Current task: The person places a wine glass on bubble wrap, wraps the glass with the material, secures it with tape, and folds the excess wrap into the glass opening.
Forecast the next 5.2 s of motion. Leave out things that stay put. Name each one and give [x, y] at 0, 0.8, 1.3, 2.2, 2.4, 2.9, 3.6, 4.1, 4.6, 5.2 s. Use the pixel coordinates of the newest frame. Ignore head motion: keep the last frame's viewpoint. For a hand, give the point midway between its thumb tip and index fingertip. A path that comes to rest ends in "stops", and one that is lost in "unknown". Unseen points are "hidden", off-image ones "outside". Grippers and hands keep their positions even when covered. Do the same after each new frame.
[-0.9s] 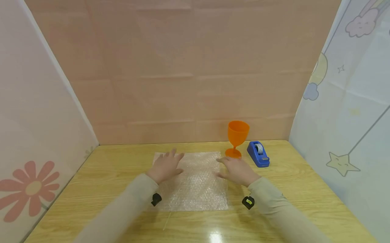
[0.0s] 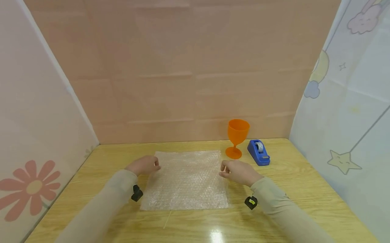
bubble wrap sheet: [187, 179] [187, 179] [187, 179] [187, 179] [187, 179] [187, 179] [187, 179] [187, 179] [187, 179] [202, 179]
left hand: [160, 170] [155, 176] [156, 177] [157, 176] [157, 176] [157, 176] [157, 176] [156, 176] [157, 176] [171, 176]
right hand: [225, 176] [227, 175] [238, 161] [238, 149] [238, 150] [238, 150] [235, 147] [238, 144] [238, 148] [239, 148]

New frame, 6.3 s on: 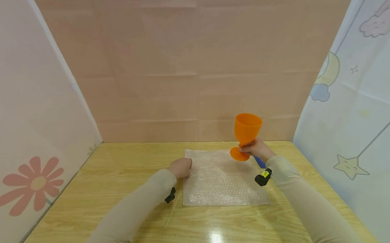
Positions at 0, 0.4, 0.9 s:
left hand: [191, 174] [191, 176] [187, 184]

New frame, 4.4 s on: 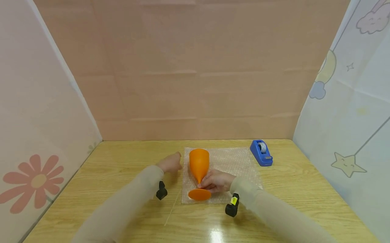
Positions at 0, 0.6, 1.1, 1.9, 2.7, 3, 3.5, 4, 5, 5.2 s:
left hand: [183, 166] [185, 164] [196, 162] [199, 166] [200, 166] [201, 166] [205, 163] [207, 164] [197, 160] [196, 163]
right hand: [201, 190] [201, 190] [201, 190] [201, 189] [202, 163] [203, 164] [209, 163] stops

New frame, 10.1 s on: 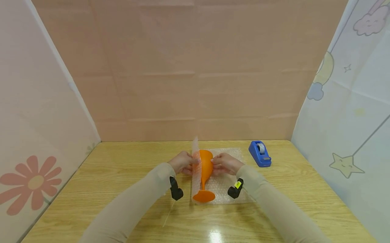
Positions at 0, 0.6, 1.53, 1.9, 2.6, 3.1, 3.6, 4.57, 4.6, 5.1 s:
bubble wrap sheet: [214, 177] [214, 177] [210, 177] [207, 178] stops
right hand: [213, 163] [209, 165] [204, 166] [202, 166] [207, 166] stops

